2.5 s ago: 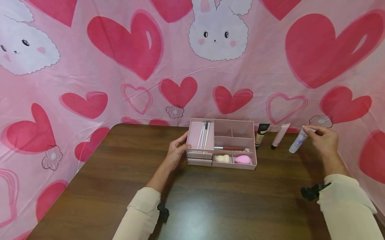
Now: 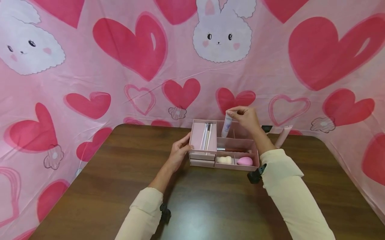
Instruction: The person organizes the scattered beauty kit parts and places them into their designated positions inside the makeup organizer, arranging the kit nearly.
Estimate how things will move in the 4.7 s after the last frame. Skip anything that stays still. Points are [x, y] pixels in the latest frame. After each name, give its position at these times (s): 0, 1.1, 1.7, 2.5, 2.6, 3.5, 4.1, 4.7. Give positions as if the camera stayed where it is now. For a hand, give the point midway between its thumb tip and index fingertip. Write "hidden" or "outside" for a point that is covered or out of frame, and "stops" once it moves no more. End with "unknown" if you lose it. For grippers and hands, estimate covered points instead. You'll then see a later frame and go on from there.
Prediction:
white and lavender cosmetic tube: [227, 125] [221, 131] stops
right hand: [229, 111] [221, 122] [235, 122] [299, 120] [301, 121] [289, 126] [291, 124] [293, 114]

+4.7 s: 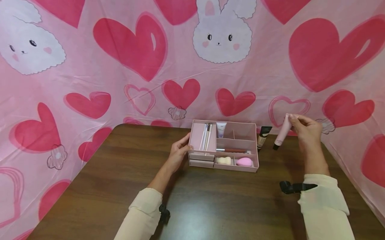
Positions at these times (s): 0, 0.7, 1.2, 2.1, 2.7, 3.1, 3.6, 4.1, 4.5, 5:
pink tube with black cap: [283, 132] [253, 127] [241, 129] [238, 131] stops
right hand: [292, 115] [261, 112] [246, 119] [242, 123] [251, 121] [273, 118] [279, 124] [268, 126] [267, 127] [276, 121]

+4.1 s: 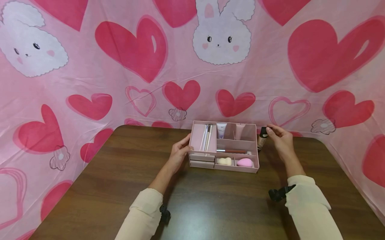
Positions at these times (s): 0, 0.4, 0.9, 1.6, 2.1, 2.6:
black and beige foundation tube: [262, 137] [262, 137] [267, 132] [259, 121] [253, 132] [251, 135]
right hand: [268, 127] [267, 128] [275, 122] [270, 109] [258, 123] [255, 125]

